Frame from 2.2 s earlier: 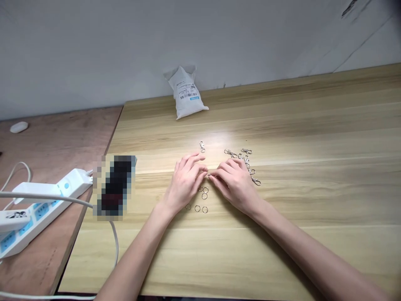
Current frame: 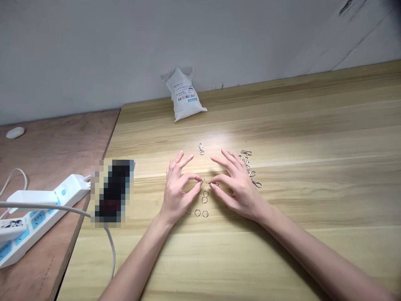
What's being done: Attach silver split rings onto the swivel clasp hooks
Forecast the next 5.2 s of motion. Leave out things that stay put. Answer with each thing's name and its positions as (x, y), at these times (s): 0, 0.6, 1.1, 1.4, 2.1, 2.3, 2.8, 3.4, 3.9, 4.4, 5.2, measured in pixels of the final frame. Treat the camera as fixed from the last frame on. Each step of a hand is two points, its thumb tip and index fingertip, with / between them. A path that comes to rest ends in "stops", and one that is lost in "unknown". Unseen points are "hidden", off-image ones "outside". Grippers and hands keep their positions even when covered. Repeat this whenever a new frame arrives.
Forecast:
silver swivel clasp hook: (210, 183) (210, 182) (210, 183) (210, 184) (208, 185) (206, 185) (206, 188) (220, 166) hidden hidden hidden
silver swivel clasp hook: (201, 149) (201, 149) (201, 149) (201, 149) (201, 149) (201, 149) (201, 149) (201, 149) (201, 149) (201, 149) (199, 157)
silver split ring: (206, 194) (206, 194) (206, 194) (206, 194) (206, 194) (206, 194) (206, 194) (206, 194) (204, 186) (202, 179) hidden
left hand: (199, 182)/(201, 183) (202, 184)/(204, 185) (202, 185)/(203, 187) (202, 184)/(203, 186) (205, 186)/(206, 188) (205, 187)/(202, 185) (205, 190)/(204, 189) (200, 182)/(202, 175) (203, 187)/(205, 182) (202, 185)/(204, 180) (200, 183)/(202, 177)
right hand: (215, 185)/(213, 185) (216, 183)/(212, 183) (216, 183)/(212, 184) (215, 185)/(212, 186) (210, 185)/(204, 185) (211, 186)/(205, 185) (210, 188)/(204, 186) (222, 170)/(222, 172) (208, 165)/(202, 156) (209, 155)/(201, 149) (201, 158)/(203, 161)

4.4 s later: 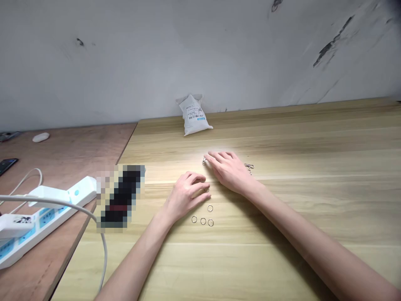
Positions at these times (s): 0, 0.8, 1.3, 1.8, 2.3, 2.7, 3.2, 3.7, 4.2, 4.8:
silver swivel clasp hook: (204, 161) (206, 168) (224, 193) (217, 195) (213, 192) (218, 185) (215, 184) stops
left hand: (209, 193)/(210, 189) (207, 191)/(209, 186) (206, 188)/(208, 187) (205, 188)/(200, 184) (206, 187)/(203, 188) (206, 188)/(205, 191) (208, 187)/(211, 188) (210, 189)/(212, 191) (209, 189)/(210, 193) (212, 191)/(213, 197)
right hand: (215, 166)/(208, 161) (208, 168)/(209, 172) (229, 193)/(228, 198) (220, 191)/(221, 198) (215, 187)/(217, 193) (220, 185)/(219, 189) (220, 185)/(214, 188) (220, 187)/(214, 189) (222, 189)/(219, 195) (221, 190)/(218, 197)

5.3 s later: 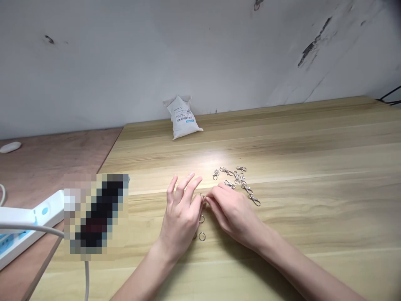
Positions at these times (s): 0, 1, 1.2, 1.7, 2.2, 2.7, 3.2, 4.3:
silver swivel clasp hook: (205, 198) (209, 197) (208, 201) (207, 200) (206, 199) (209, 200) (210, 205) (216, 220)
silver split ring: (202, 196) (207, 201) (207, 200) (205, 198) (186, 184) (207, 199) (206, 199) (212, 209)
left hand: (201, 198)/(201, 206) (202, 202)/(203, 205) (204, 199)/(203, 200) (201, 200)/(205, 199) (185, 186)/(186, 186) (204, 203)/(206, 203) (203, 201)/(207, 202) (202, 207)/(213, 207)
right hand: (210, 197)/(212, 207) (213, 200)/(214, 206) (213, 201)/(213, 204) (212, 200)/(209, 202) (215, 197)/(213, 200) (212, 203)/(211, 203) (210, 200)/(203, 198) (210, 209)/(212, 219)

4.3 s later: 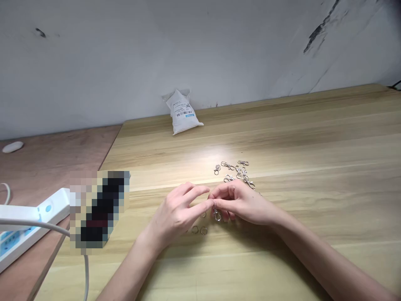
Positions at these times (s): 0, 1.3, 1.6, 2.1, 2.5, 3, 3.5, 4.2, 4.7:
silver swivel clasp hook: (217, 214) (208, 196) (208, 195) (207, 195) (206, 194) (206, 194) (206, 197) (209, 198) (208, 195)
silver split ring: (212, 203) (206, 195) stops
left hand: (203, 202)/(214, 202) (202, 193)/(202, 199) (202, 193)/(202, 198) (202, 193)/(202, 198) (202, 193)/(203, 198) (204, 194)/(204, 191) (207, 198)/(204, 195) (203, 196)/(205, 199) (201, 197)/(203, 200)
right hand: (210, 204)/(213, 214) (210, 191)/(209, 198) (211, 190)/(209, 197) (211, 191)/(208, 199) (211, 195)/(209, 199) (211, 197)/(206, 201) (209, 195)/(207, 204) (211, 195)/(202, 196) (212, 195)/(202, 198)

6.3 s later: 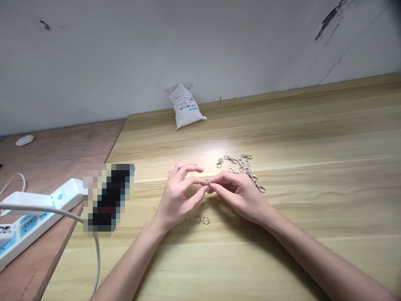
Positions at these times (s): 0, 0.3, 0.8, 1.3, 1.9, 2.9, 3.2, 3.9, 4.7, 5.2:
silver split ring: (205, 205) (205, 205) (205, 205) (205, 205) (205, 205) (205, 205) (206, 207) (207, 189) (206, 182) (207, 185)
left hand: (203, 186)/(207, 187) (206, 189)/(209, 191) (206, 187)/(208, 187) (206, 189)/(209, 191) (200, 184)/(202, 185) (207, 189)/(199, 186) (206, 207)/(206, 208) (206, 192)/(207, 193) (204, 187)/(206, 185) (205, 186)/(207, 187)
right hand: (212, 185)/(207, 189) (214, 183)/(209, 186) (214, 186)/(208, 187) (217, 180)/(213, 183) (216, 184)/(210, 176) (211, 188)/(211, 194) (213, 183)/(212, 187) (211, 187)/(212, 191) (210, 189)/(210, 192) (211, 191)/(211, 195)

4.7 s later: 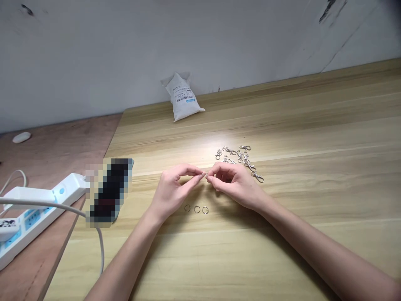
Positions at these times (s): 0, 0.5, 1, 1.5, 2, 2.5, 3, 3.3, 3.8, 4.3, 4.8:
left hand: (202, 178)/(204, 176) (203, 178)/(205, 178) (202, 177)/(205, 179) (201, 178)/(208, 176) (200, 180)/(206, 178) (201, 183)/(208, 183) (202, 182)/(210, 183) (204, 181)/(209, 178) (203, 177)/(205, 176) (204, 176)/(206, 178) (205, 178)/(209, 178)
right hand: (208, 180)/(209, 183) (209, 182)/(209, 186) (209, 184)/(209, 188) (209, 185)/(209, 189) (208, 186)/(209, 190) (208, 187)/(210, 192) (209, 188)/(211, 193) (209, 187)/(213, 193) (209, 186)/(211, 190) (208, 182)/(210, 187) (208, 182)/(211, 188)

